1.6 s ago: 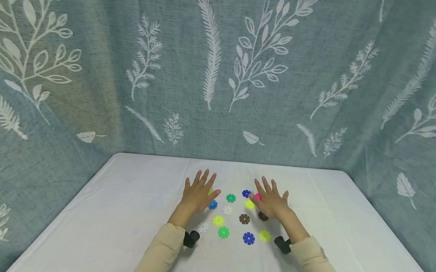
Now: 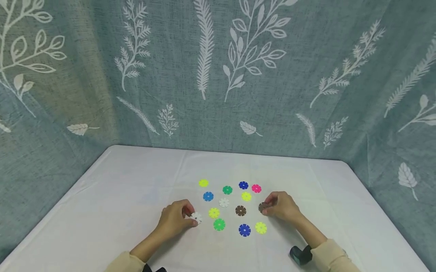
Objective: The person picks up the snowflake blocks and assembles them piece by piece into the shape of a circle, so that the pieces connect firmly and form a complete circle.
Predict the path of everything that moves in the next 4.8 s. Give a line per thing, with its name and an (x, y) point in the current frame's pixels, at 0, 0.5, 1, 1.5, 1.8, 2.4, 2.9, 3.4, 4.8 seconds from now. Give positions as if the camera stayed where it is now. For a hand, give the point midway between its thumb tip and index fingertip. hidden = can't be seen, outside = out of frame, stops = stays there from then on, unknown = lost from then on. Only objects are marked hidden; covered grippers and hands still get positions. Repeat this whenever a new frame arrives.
white snowflake block: (196, 218) (223, 190) (227, 190) (228, 195) (230, 197) (231, 201) (225, 209) stops
brown snowflake block: (263, 207) (243, 192) (237, 192) (235, 198) (237, 197) (236, 199) (231, 203) stops
yellow snowflake block: (261, 227) (261, 227) (261, 227) (261, 227) (261, 227) (261, 227) (261, 227) (261, 227) (257, 213)
left hand: (188, 215) (214, 190) (219, 189) (219, 194) (222, 196) (223, 201) (218, 199) stops
right hand: (254, 205) (237, 190) (230, 190) (228, 194) (230, 193) (229, 194) (223, 195) (236, 198) (249, 209)

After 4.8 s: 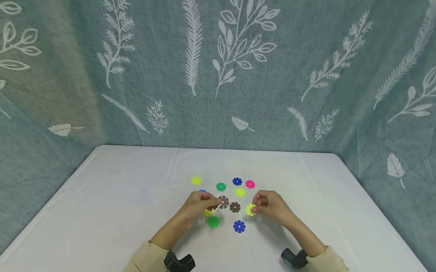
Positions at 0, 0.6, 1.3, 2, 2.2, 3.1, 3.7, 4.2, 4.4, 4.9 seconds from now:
white snowflake block: (218, 206) (217, 204) (215, 208) (213, 215) (211, 218) (202, 218) (203, 218) stops
brown snowflake block: (223, 202) (222, 201) (221, 203) (218, 207) (216, 210) (206, 210) stops
yellow snowflake block: (251, 209) (233, 198) (227, 201) (225, 200) (222, 201) (215, 201) stops
dark blue snowflake block: (239, 226) (239, 226) (239, 226) (239, 226) (239, 226) (239, 226) (241, 228) (231, 199) stops
right hand: (242, 205) (226, 196) (222, 201) (217, 200) (215, 200) (231, 217) (233, 223) (224, 196) stops

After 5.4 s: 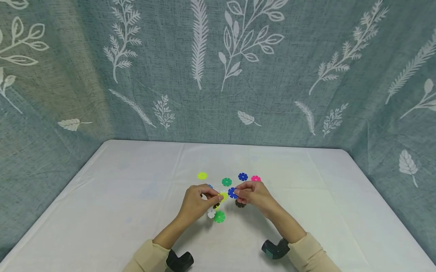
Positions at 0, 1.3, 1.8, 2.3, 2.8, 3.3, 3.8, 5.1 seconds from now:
yellow snowflake block: (224, 196) (225, 197) (224, 197) (223, 196) (223, 198) (223, 197) (223, 198) (215, 203)
dark blue snowflake block: (233, 193) (232, 192) (231, 193) (229, 192) (229, 193) (229, 192) (229, 193) (220, 194)

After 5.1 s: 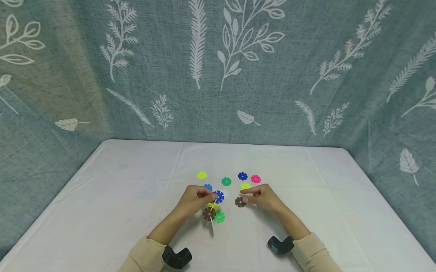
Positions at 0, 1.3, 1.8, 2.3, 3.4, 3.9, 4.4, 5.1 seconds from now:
white snowflake block: (212, 222) (216, 223) (218, 225) (214, 229) (199, 228) (195, 227) (197, 228) (203, 229)
brown snowflake block: (209, 214) (212, 215) (214, 216) (211, 220) (198, 220) (194, 220) (195, 220) (202, 222)
yellow snowflake block: (214, 205) (217, 206) (218, 207) (214, 210) (201, 212) (198, 212) (199, 213) (204, 213)
dark blue snowflake block: (219, 196) (221, 198) (223, 199) (220, 202) (206, 205) (202, 204) (203, 205) (209, 206)
brown snowflake block: (240, 202) (235, 195) (232, 195) (226, 197) (214, 197) (209, 196) (210, 196) (216, 197)
light green snowflake block: (219, 217) (219, 217) (219, 217) (219, 217) (219, 217) (218, 218) (220, 217) (227, 196)
right hand: (233, 195) (229, 193) (225, 194) (219, 196) (216, 198) (211, 212) (213, 212) (220, 191)

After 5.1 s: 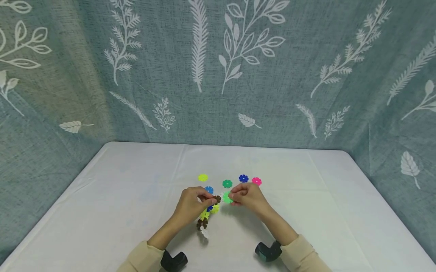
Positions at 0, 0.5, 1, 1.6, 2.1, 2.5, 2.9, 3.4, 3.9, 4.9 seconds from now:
white snowflake block: (204, 231) (205, 232) (209, 236) (216, 242) (214, 245) (208, 244) (208, 243) (208, 243) (217, 244) (224, 243)
brown snowflake block: (202, 224) (204, 224) (207, 229) (211, 235) (207, 239) (202, 239) (201, 238) (202, 239) (210, 239) (217, 238)
yellow snowflake block: (205, 215) (208, 216) (212, 219) (211, 224) (205, 229) (197, 229) (197, 228) (198, 228) (207, 229) (214, 228)
dark blue snowflake block: (210, 208) (212, 209) (216, 212) (211, 214) (204, 219) (195, 219) (195, 219) (196, 219) (205, 219) (214, 219)
brown snowflake block: (217, 199) (219, 201) (222, 203) (219, 206) (210, 210) (201, 209) (200, 208) (201, 209) (210, 209) hidden
light green snowflake block: (228, 198) (227, 198) (227, 200) (224, 202) (215, 205) (206, 203) (205, 202) (206, 203) (215, 202) (222, 204)
yellow snowflake block: (215, 209) (215, 209) (215, 209) (215, 209) (215, 209) (215, 209) (212, 208) (215, 207) (225, 199) (228, 198)
left hand: (207, 199) (210, 201) (213, 203) (209, 195) (207, 199) (196, 200) (195, 200) (196, 200) (204, 200) (218, 199)
right hand: (221, 193) (220, 193) (219, 195) (217, 196) (209, 196) (207, 198) (204, 205) (209, 205) (218, 198) (221, 197)

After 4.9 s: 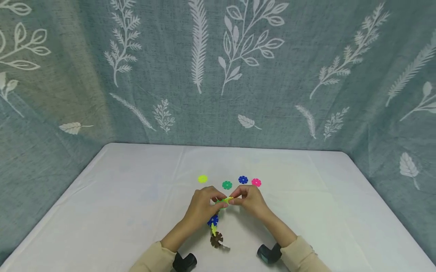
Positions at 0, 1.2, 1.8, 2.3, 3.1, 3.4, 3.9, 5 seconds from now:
white snowflake block: (223, 245) (216, 240) (220, 237) (221, 237) (231, 245) (231, 245) (237, 244) (239, 244)
brown snowflake block: (217, 240) (211, 234) (213, 233) (215, 234) (223, 244) (223, 244) (229, 246) (231, 245)
yellow snowflake block: (214, 230) (208, 225) (210, 224) (211, 224) (216, 236) (216, 238) (221, 240) (224, 239)
dark blue snowflake block: (213, 220) (209, 215) (210, 215) (210, 215) (211, 227) (210, 230) (214, 233) (216, 233)
brown snowflake block: hidden (213, 209) (214, 208) (214, 208) (212, 218) (211, 220) (213, 222) (214, 223)
light green snowflake block: (222, 205) (217, 204) (217, 202) (217, 202) (214, 209) (212, 211) stops
yellow snowflake block: (228, 199) (225, 196) (225, 194) (225, 193) (221, 201) (219, 202) stops
pink snowflake block: (256, 182) (256, 183) (247, 185) (233, 190) (226, 197) (224, 199) stops
yellow snowflake block: (246, 191) (246, 191) (246, 191) (246, 191) (246, 191) (246, 191) (246, 191) (232, 196)
left hand: (218, 200) (214, 195) (214, 194) (214, 194) (212, 195) (212, 194) (211, 197) (209, 196)
right hand: (221, 199) (247, 182) (241, 182) (226, 185) (220, 193) (218, 194) (233, 182) (226, 194)

